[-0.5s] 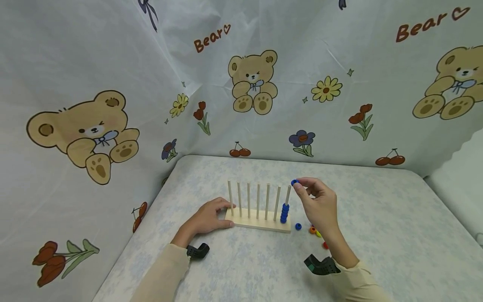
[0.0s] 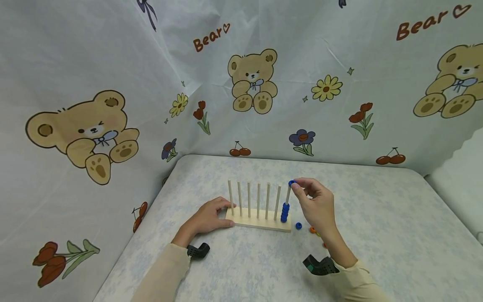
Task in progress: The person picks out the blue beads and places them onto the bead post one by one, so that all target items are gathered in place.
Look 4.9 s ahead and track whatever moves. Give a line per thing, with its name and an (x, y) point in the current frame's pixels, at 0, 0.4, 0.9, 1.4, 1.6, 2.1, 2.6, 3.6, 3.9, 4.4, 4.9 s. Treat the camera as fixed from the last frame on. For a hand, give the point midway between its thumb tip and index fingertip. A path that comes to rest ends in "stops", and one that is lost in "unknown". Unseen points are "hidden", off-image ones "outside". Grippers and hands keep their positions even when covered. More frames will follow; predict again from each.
blue bead: (291, 183) (290, 183) (290, 185) (289, 186) (288, 186) (288, 186) (287, 202) stops
right hand: (297, 185) (296, 186) (295, 186) (295, 187) (295, 188) (295, 188) (297, 187) (308, 182) (308, 186) (308, 195) (310, 205)

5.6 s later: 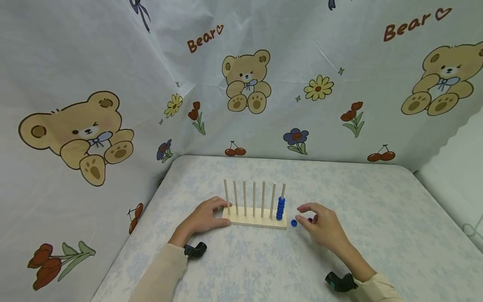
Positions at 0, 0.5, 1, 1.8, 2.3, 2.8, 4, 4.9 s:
blue bead: (294, 223) (294, 223) (294, 222) (294, 223) (294, 222) (294, 222) (294, 214) (295, 197)
right hand: (301, 215) (298, 221) (296, 224) (295, 226) (295, 225) (295, 226) (296, 217) (296, 200)

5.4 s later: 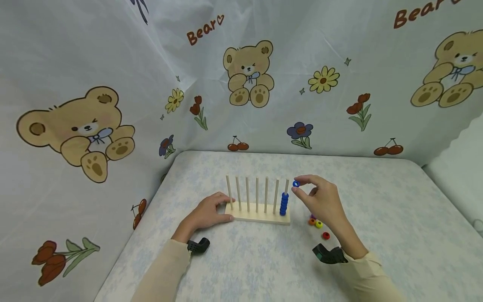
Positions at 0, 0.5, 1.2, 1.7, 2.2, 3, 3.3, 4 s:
blue bead: (296, 184) (296, 173) (293, 173) (289, 175) (288, 178) (288, 180) (288, 181) (287, 192)
right hand: (298, 185) (297, 173) (293, 175) (290, 176) (288, 179) (288, 182) (288, 183) (297, 176)

